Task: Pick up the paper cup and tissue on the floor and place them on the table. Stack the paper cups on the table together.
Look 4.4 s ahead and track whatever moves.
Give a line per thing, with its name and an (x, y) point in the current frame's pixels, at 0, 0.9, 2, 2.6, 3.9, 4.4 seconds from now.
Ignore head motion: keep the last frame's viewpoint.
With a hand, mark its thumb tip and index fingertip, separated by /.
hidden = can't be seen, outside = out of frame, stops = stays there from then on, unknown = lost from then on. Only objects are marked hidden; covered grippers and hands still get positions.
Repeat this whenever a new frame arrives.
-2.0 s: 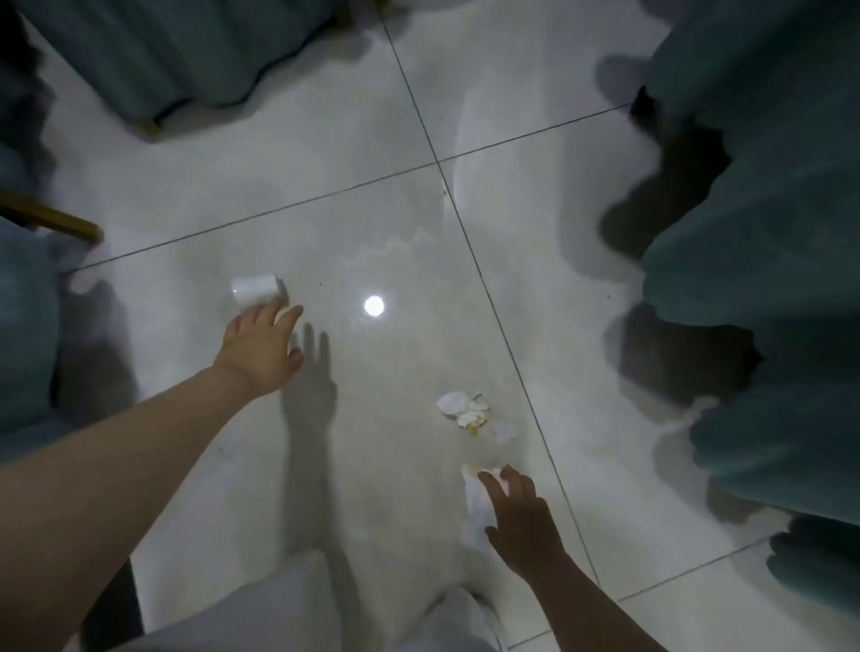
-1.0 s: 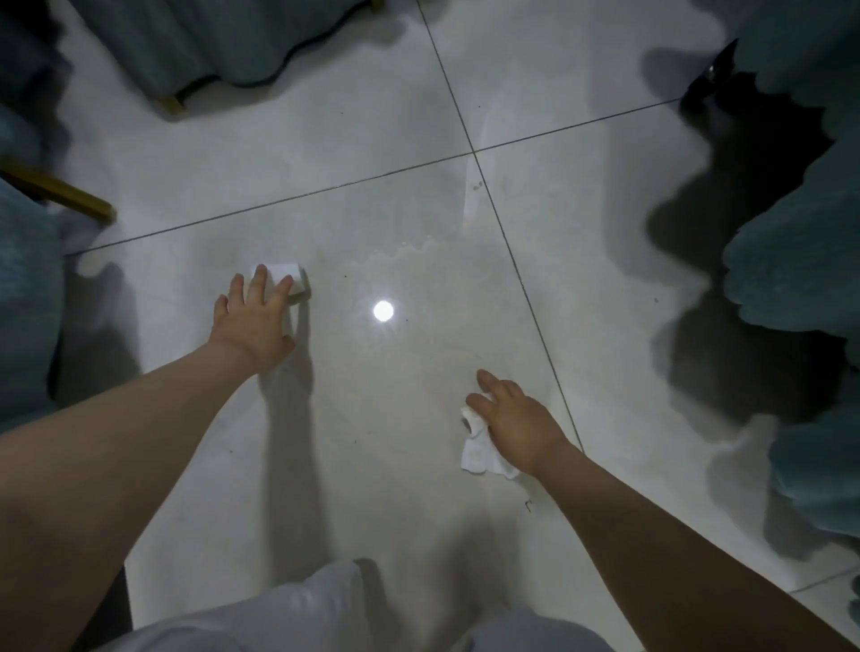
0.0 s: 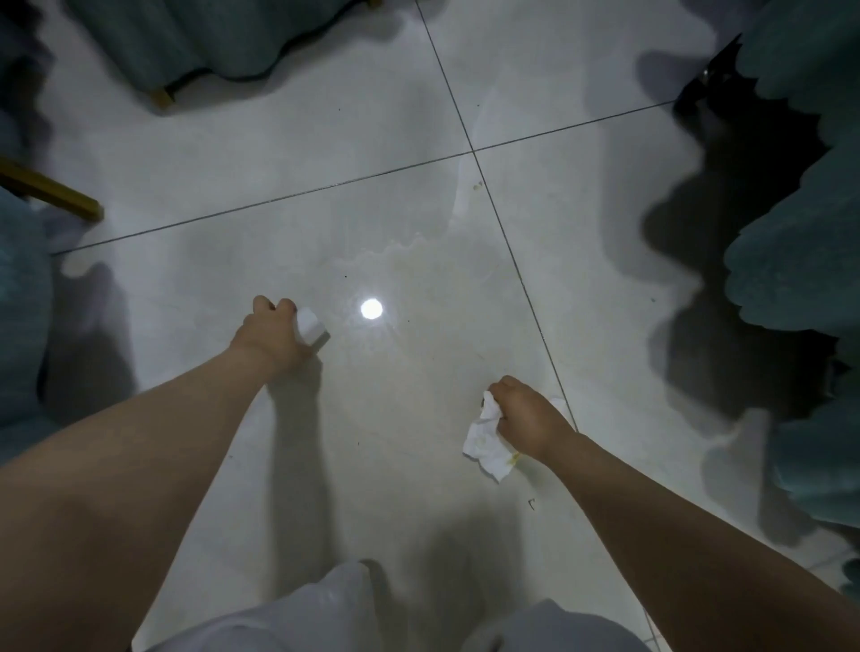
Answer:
small white paper cup: (308, 327) (311, 156) hidden hidden hidden hidden
crumpled stained tissue wad: (489, 442) (627, 357) hidden hidden hidden hidden
left hand: (312, 351)/(290, 315) (373, 285)/(316, 159) unknown
right hand: (510, 415)/(494, 406) (720, 319)/(665, 295) unknown

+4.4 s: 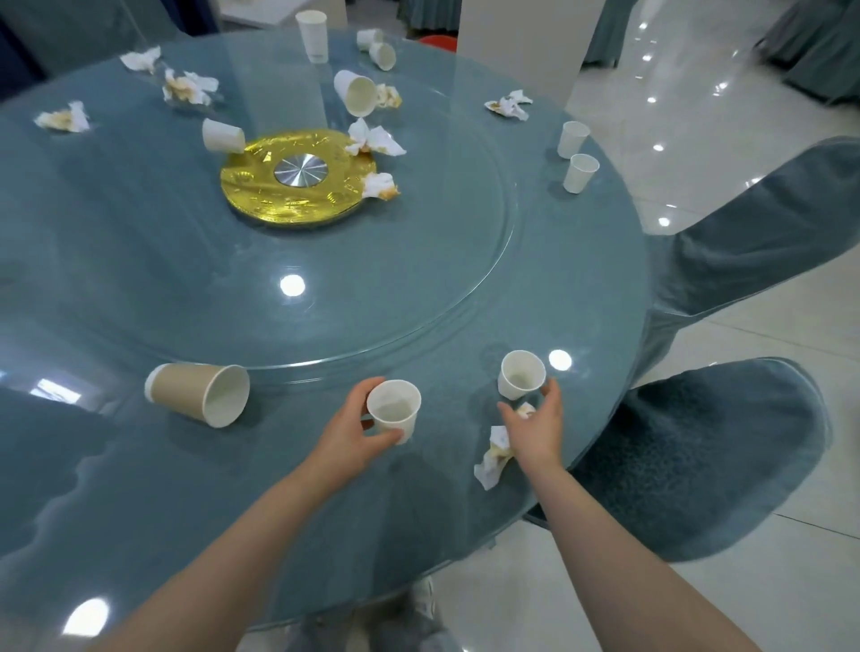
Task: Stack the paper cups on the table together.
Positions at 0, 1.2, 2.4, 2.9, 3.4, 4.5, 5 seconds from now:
small white paper cup: (394, 409) (351, 413) outside outside outside outside outside
crumpled stained tissue wad: (496, 454) (402, 468) outside outside outside outside outside
small white paper cup: (520, 375) (356, 403) outside outside outside hidden hidden
left hand: (399, 434)/(392, 386) (368, 423)/(346, 368) outside outside outside outside outside
right hand: (501, 404)/(543, 378) (359, 440)/(366, 391) outside outside outside outside outside

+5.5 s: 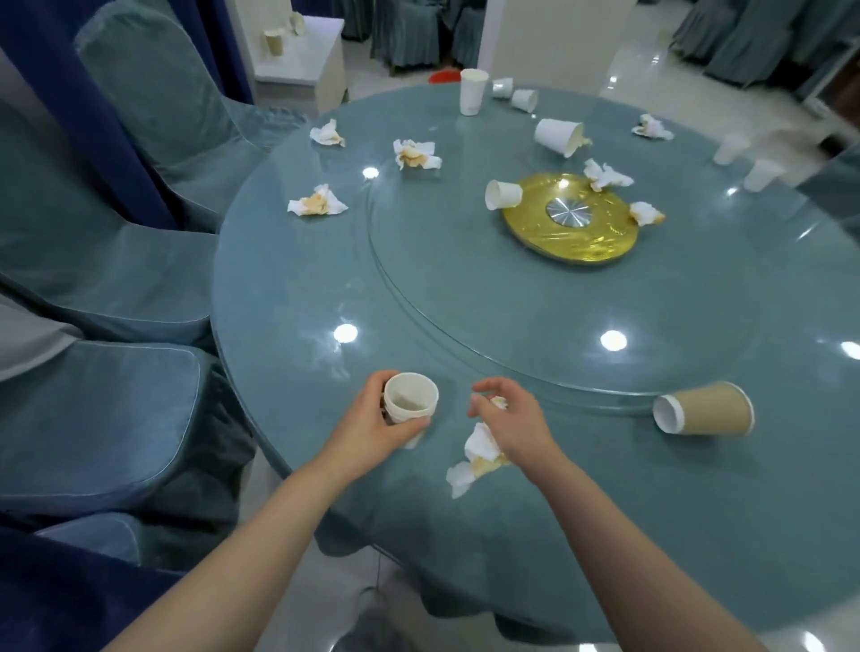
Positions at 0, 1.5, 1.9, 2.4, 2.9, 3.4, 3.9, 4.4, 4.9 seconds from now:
small white paper cup: (410, 409) outside outside outside outside outside outside outside outside
crumpled stained tissue wad: (478, 454) outside outside outside outside outside outside outside outside
small white paper cup: (410, 395) outside outside outside outside outside outside outside outside
left hand: (430, 421)/(408, 383) outside outside outside outside outside outside outside outside
right hand: (474, 400)/(473, 392) outside outside outside outside outside outside outside outside

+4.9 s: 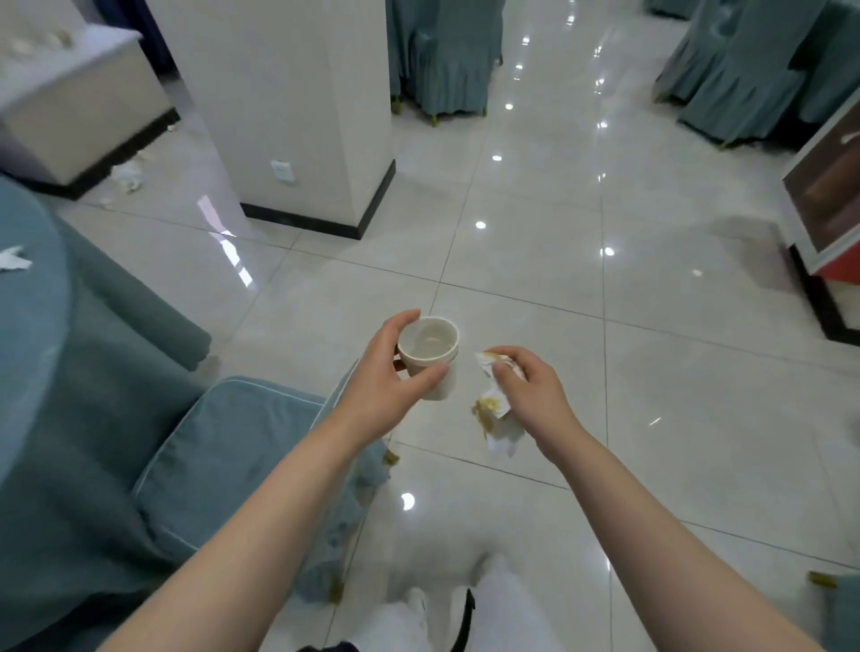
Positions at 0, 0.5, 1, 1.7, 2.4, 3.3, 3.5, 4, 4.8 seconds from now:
small white paper cup: (429, 358) (424, 219) (347, 171) (211, 153) (93, 190) outside outside outside outside
crumpled stained tissue wad: (494, 407) (483, 242) (405, 172) (258, 144) (124, 162) (32, 258) (29, 260) (2, 259) outside
small white paper cup: (429, 340) (419, 209) (340, 164) (203, 149) (79, 189) outside outside outside outside
left hand: (444, 364)/(421, 311) (435, 219)/(410, 193) (358, 171)/(329, 155) (223, 149)/(180, 146) (100, 182)/(53, 196) outside outside outside outside
right hand: (498, 366)/(485, 354) (474, 215)/(462, 211) (391, 152)/(380, 151) (234, 126)/(232, 128) (99, 161)/(97, 157) (19, 261)/outside (23, 262)/outside outside outside

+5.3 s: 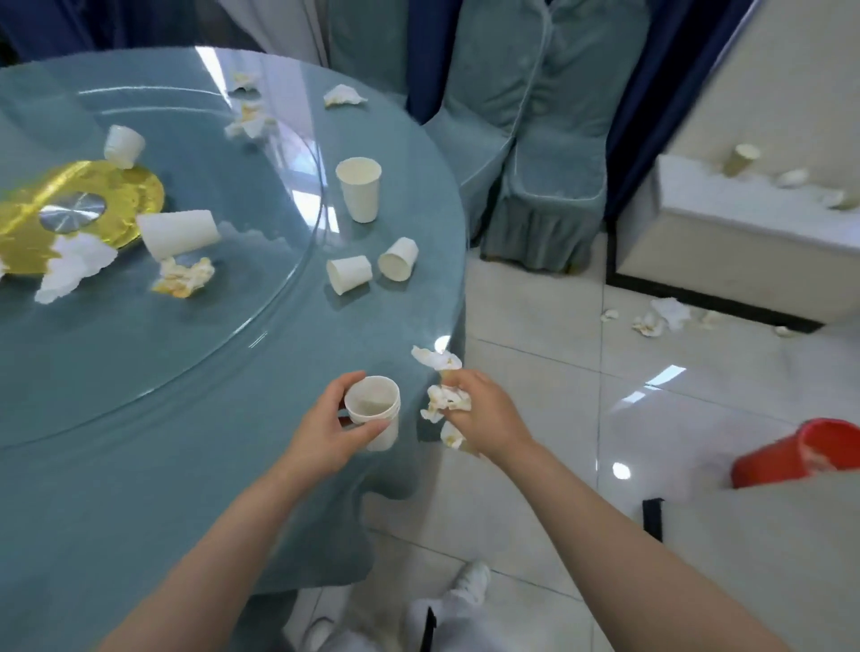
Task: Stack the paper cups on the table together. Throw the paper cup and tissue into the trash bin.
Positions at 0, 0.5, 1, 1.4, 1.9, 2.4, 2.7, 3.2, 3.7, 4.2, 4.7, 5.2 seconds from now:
small white paper cup: (374, 413) (606, 358) (706, 291) (765, 267) outside outside outside outside hidden hidden hidden hidden
crumpled stained tissue wad: (446, 406) (617, 406) (702, 398) (739, 395) (807, 407) (848, 441) (848, 468) (841, 487) (833, 498) stops
small white paper cup: (372, 398) (608, 350) (709, 288) (769, 264) outside outside outside outside hidden hidden hidden hidden
crumpled stained tissue: (437, 359) (682, 349) (799, 322) (855, 306) outside outside outside outside hidden hidden hidden hidden
left hand: (386, 420)/(368, 379) (618, 373)/(607, 328) (713, 304)/(712, 274) (770, 276)/(775, 253) outside outside outside outside outside outside outside outside
right hand: (441, 406)/(439, 385) (663, 385)/(674, 378) (753, 343)/(776, 337) (803, 318)/(827, 313) outside outside outside outside outside outside outside outside

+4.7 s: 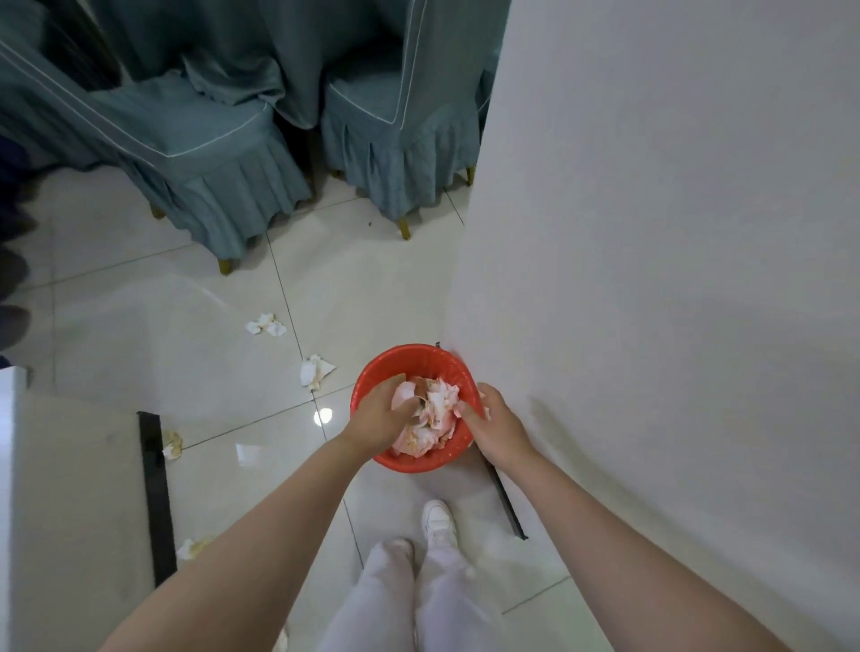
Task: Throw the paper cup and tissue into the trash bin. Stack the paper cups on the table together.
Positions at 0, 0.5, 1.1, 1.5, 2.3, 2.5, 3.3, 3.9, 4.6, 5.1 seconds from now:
left hand: (416, 395)/(406, 373) (483, 503)/(493, 473) outside outside unknown
right hand: (457, 400)/(464, 386) (551, 522)/(564, 496) outside outside unknown

